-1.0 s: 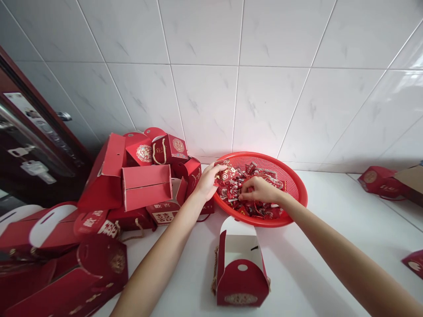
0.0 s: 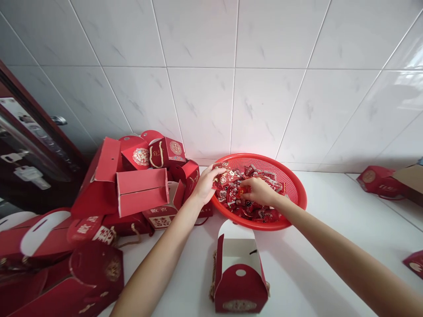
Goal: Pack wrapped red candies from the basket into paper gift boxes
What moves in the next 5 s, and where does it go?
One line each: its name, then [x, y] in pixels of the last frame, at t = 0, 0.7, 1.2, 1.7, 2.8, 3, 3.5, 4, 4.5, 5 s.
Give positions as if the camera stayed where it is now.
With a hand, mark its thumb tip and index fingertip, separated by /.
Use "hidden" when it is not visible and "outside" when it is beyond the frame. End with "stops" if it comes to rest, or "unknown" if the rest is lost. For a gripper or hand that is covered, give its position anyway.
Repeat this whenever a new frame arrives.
red candy packet with black character: hidden hidden hidden hidden [246, 181] [246, 179] [247, 174] [248, 174] [269, 160] [271, 161]
left hand: [228, 169]/[223, 168] [227, 169]/[223, 167] [228, 169]/[224, 167] [228, 170]/[225, 166] [237, 174]/[235, 170] [233, 173]/[233, 169] [230, 171]/[232, 166] [229, 170]/[230, 165] stops
right hand: [243, 196]/[240, 193] [239, 188]/[245, 188] [241, 200]/[245, 200] [252, 207]/[254, 198] [243, 191]/[247, 189] [243, 189]/[246, 190] [245, 181]/[246, 183] [245, 182]/[245, 181] [263, 160]/[266, 167] [263, 161]/[266, 165]

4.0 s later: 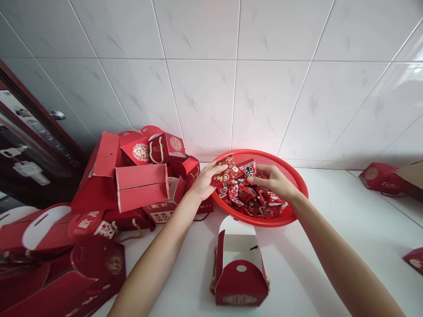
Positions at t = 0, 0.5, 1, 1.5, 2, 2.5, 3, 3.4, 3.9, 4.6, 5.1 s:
red candy packets with gold print: [225, 173] [223, 173] [223, 173] [223, 174] [223, 173] [224, 172] [232, 171] [235, 172] [234, 170] [228, 166] [225, 164]
red candy packet with black character: [249, 170] [270, 156] [272, 157] [273, 154] [265, 157] [273, 159] [257, 171] [254, 175] [254, 178] [250, 172] [246, 171]
left hand: [229, 166]/[230, 161] [227, 165]/[228, 160] [227, 165]/[227, 160] [227, 165]/[228, 160] [227, 165]/[227, 161] [228, 166]/[228, 161] [243, 173]/[237, 166] [251, 174]/[242, 168] [251, 174]/[241, 168] [245, 168]/[235, 163] [242, 166]/[231, 161]
right hand: [246, 178]/[246, 177] [264, 156]/[267, 163] [264, 157]/[267, 161] [265, 160]/[269, 159] [261, 165]/[265, 160] [274, 163]/[276, 161] [258, 180]/[262, 173] [253, 182]/[253, 179] [252, 191]/[253, 185] [248, 186]/[253, 189] [252, 192]/[251, 188]

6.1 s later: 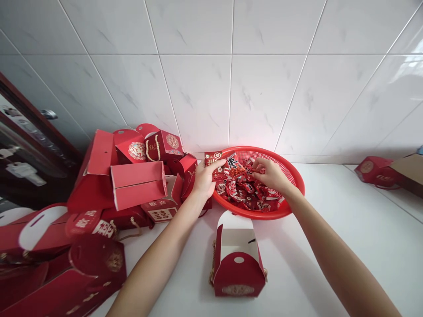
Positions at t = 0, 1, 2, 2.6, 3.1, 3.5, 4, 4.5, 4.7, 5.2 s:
red candy packets with gold print: [214, 162] [216, 162] [222, 164] [224, 165] [228, 172] [234, 172] [237, 172] [237, 172] stops
red candy packet with black character: [231, 162] [233, 165] [239, 172] [241, 175] [247, 176] [257, 176] stops
left hand: [230, 160]/[222, 158] [231, 161]/[223, 159] [237, 166]/[228, 163] [240, 168]/[230, 164] [231, 158]/[230, 165] [239, 164]/[236, 160] [239, 164]/[241, 160] [234, 156]/[242, 154] [238, 157]/[244, 157] [241, 158]/[244, 166]
right hand: [253, 174]/[250, 171] [249, 190]/[247, 188] [254, 176]/[247, 162] [246, 177]/[243, 171] [248, 176]/[246, 175] [255, 169]/[254, 170] [244, 172]/[244, 177] [249, 171]/[250, 176] [246, 173]/[246, 177] [246, 172]/[244, 172]

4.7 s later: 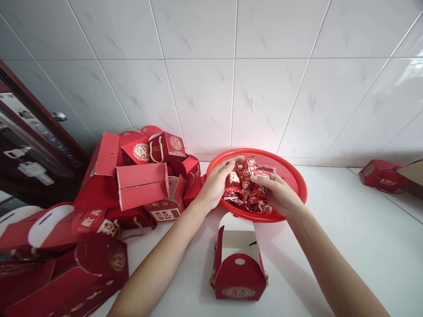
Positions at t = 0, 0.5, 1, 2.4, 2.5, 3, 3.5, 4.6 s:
red candy packets with gold print: [240, 175] [242, 174] [244, 172] [251, 187] [254, 188] [240, 233] hidden hidden
red candy packet with black character: [261, 180] [262, 178] [262, 180] [282, 189] [287, 191] [293, 229] [301, 247] [291, 243]
left hand: [240, 160]/[246, 159] [243, 161]/[246, 168] [244, 159]/[247, 169] [255, 173]/[239, 195] [256, 176]/[241, 198] [255, 222]/[249, 235] [226, 259]/[228, 264] [233, 266]/[236, 269]
right hand: [248, 175]/[248, 179] [248, 174]/[246, 174] [243, 181]/[245, 174] [263, 197]/[261, 179] [268, 201]/[263, 185] [296, 263]/[272, 233] [316, 309]/[277, 275] [297, 296]/[274, 269]

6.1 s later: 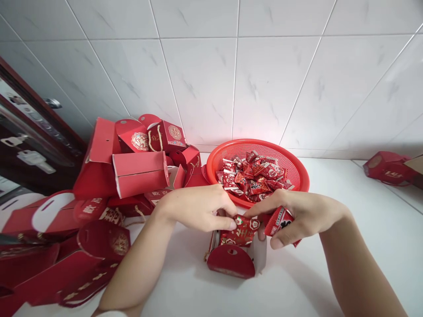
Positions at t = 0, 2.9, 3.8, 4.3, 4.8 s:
red paper gift box with rope handles: [235, 247] [239, 249] [232, 247] [237, 243] [234, 239]
red candy packet with black character: [282, 225] [268, 242] [234, 237] [248, 227] [246, 220]
left hand: [232, 224]/[217, 229] [233, 276]/[242, 236] [223, 273]/[230, 232] [227, 271]/[236, 229] [246, 234]/[232, 227]
right hand: [274, 259]/[240, 225] [259, 261]/[248, 248] [234, 245]/[230, 254] [253, 233]/[237, 242] [256, 222]/[243, 227]

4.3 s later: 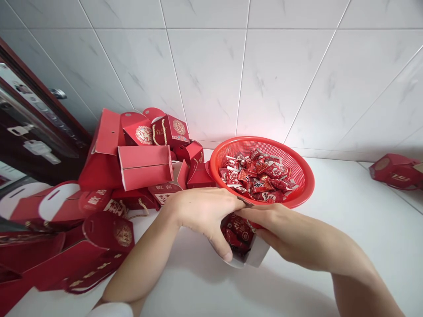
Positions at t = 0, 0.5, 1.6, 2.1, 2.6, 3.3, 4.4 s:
red paper gift box with rope handles: [241, 240] [238, 235] [239, 238] [236, 234] [232, 238] [229, 242] [230, 235]
left hand: [230, 266]/[240, 226] [249, 231]/[236, 224] unknown
right hand: [256, 230]/[240, 239] [259, 220]/[247, 224] [259, 220]/[252, 233] [276, 227]/[260, 219] [252, 228]/[232, 222] [239, 239]/[231, 232] [249, 246]/[245, 245]

